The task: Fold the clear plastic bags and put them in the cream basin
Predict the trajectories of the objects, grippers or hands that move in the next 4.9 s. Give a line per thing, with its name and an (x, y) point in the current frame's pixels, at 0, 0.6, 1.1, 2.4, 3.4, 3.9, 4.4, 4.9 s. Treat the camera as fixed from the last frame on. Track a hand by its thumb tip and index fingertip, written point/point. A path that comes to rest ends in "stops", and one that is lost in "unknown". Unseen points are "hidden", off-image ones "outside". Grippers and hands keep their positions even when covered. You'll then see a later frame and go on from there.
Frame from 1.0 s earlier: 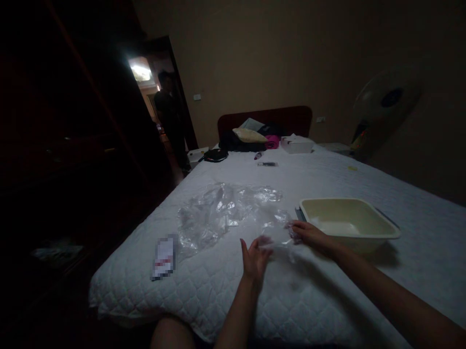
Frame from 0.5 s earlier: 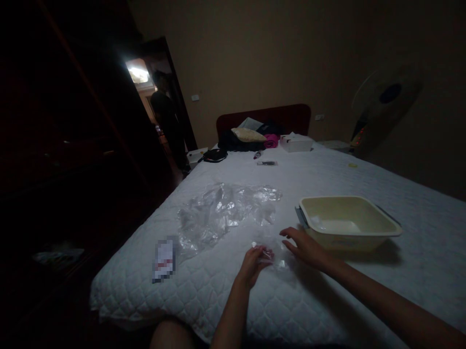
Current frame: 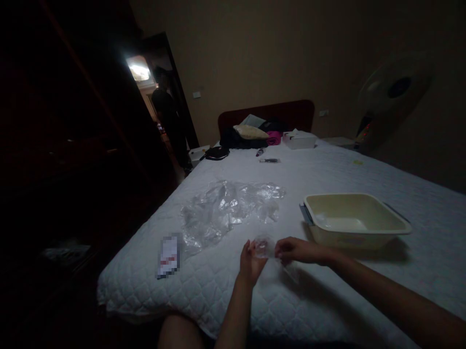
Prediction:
clear plastic bag: (275, 258) (284, 277) (285, 271) (289, 277) (287, 273) (284, 276) (286, 267) (284, 259)
left hand: (251, 240)/(262, 238) (263, 252)/(275, 248) (264, 249)/(267, 242) (261, 245)/(267, 246) (260, 249)/(262, 239) (260, 252)/(261, 240) (257, 262)/(262, 254) (258, 275)/(268, 271)
right hand: (279, 258)/(278, 261) (275, 237)/(272, 234) (286, 232)/(290, 242) (283, 225)/(285, 233) (289, 239)/(282, 231) (282, 240)/(277, 235) (266, 299)/(266, 303) (274, 272)/(270, 273)

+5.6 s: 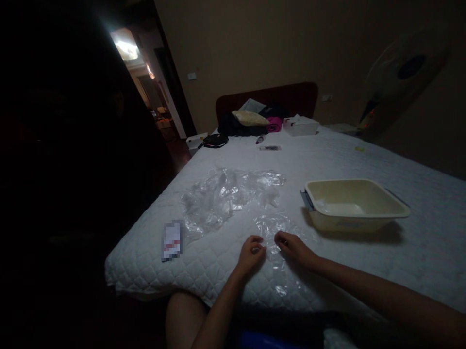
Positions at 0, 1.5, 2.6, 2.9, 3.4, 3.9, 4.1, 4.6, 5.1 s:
clear plastic bag: (280, 255) (282, 259) (281, 255) (283, 248) (282, 244) (280, 255) stops
left hand: (264, 247)/(266, 253) (260, 249)/(262, 250) (262, 257)/(271, 253) (263, 256)/(271, 253) stops
right hand: (279, 242)/(276, 244) (275, 245)/(274, 248) (275, 241)/(270, 238) (273, 287)/(270, 282) (275, 270)/(270, 269) (278, 241)/(270, 235) (277, 238)/(271, 235) (275, 240)/(274, 243) (280, 235)/(275, 235)

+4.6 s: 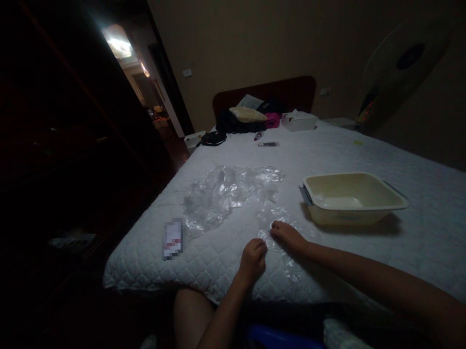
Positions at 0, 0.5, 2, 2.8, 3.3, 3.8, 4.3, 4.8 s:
clear plastic bag: (280, 249) (281, 248) (284, 236) (282, 238) (283, 238) (288, 237) stops
left hand: (264, 251)/(270, 249) (265, 251)/(272, 248) (280, 258)/(283, 256) (280, 259)/(283, 256) (280, 260)/(283, 256) (282, 260)/(285, 257) (292, 259)/(295, 255) (292, 259)/(294, 256)
right hand: (274, 235)/(273, 238) (279, 230)/(274, 230) (291, 246)/(285, 246) (284, 234)/(281, 230) (284, 232)/(280, 232) (322, 251)/(313, 249) (315, 257)/(306, 256) unknown

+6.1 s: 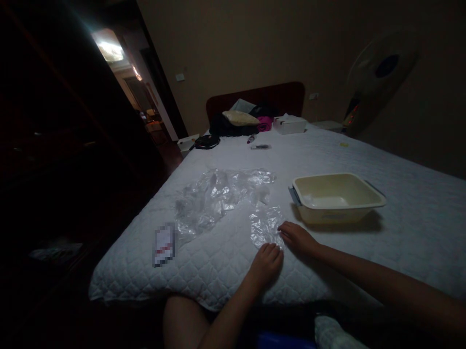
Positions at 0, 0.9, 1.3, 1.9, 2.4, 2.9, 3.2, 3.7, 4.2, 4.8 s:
left hand: (280, 259)/(284, 253) (278, 257)/(282, 251) (277, 256)/(282, 250) (311, 249)/(310, 249) (312, 241)/(313, 243) (284, 224)/(287, 225) (275, 223)/(278, 224) (278, 224)/(280, 226) (283, 225)/(285, 227) (286, 229)/(290, 232)
right hand: (282, 234)/(278, 233) (279, 232)/(276, 231) (286, 230)/(281, 229) (317, 227)/(312, 225) (314, 227)/(310, 225) (301, 224)/(296, 219) (292, 221)/(286, 213) (293, 222)/(289, 217) (297, 227)/(295, 222) (297, 229)/(294, 225)

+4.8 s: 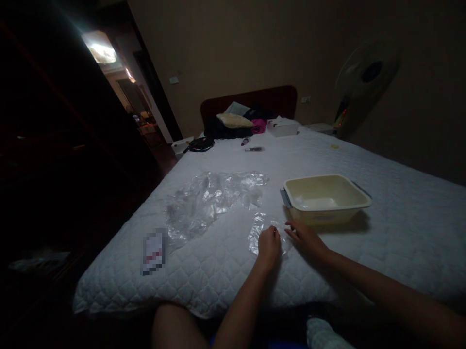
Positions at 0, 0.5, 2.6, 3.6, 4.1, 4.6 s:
clear plastic bag: (268, 231) (269, 231) (261, 246) (256, 244) stops
right hand: (287, 232)/(284, 227) (288, 245)/(286, 246) (272, 227)/(273, 227) (268, 226)/(269, 226) (270, 226)/(269, 225) (274, 224)/(268, 224)

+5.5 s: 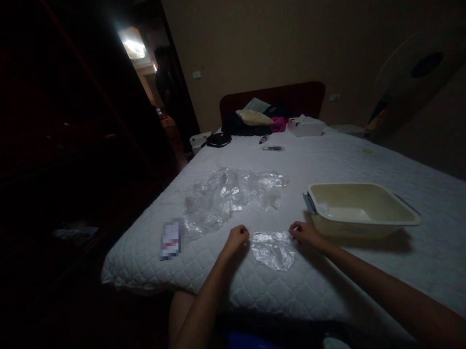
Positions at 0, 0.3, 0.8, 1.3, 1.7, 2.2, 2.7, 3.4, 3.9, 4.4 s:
left hand: (250, 235)/(250, 236) (257, 236)/(251, 246) (258, 234)/(252, 245) (258, 236)/(254, 241) (258, 237)/(255, 239) (260, 239)/(256, 237) (258, 239)/(254, 239) (253, 242)/(257, 238) (259, 248)/(263, 236) (257, 247)/(258, 246)
right hand: (288, 230)/(290, 233) (293, 236)/(305, 246) (293, 222)/(300, 231) (283, 233)/(293, 237) (286, 234)/(295, 237) (286, 238)/(291, 237) (289, 240)/(294, 240) (295, 239)/(292, 238) (300, 244)/(296, 245) (302, 248)/(290, 243)

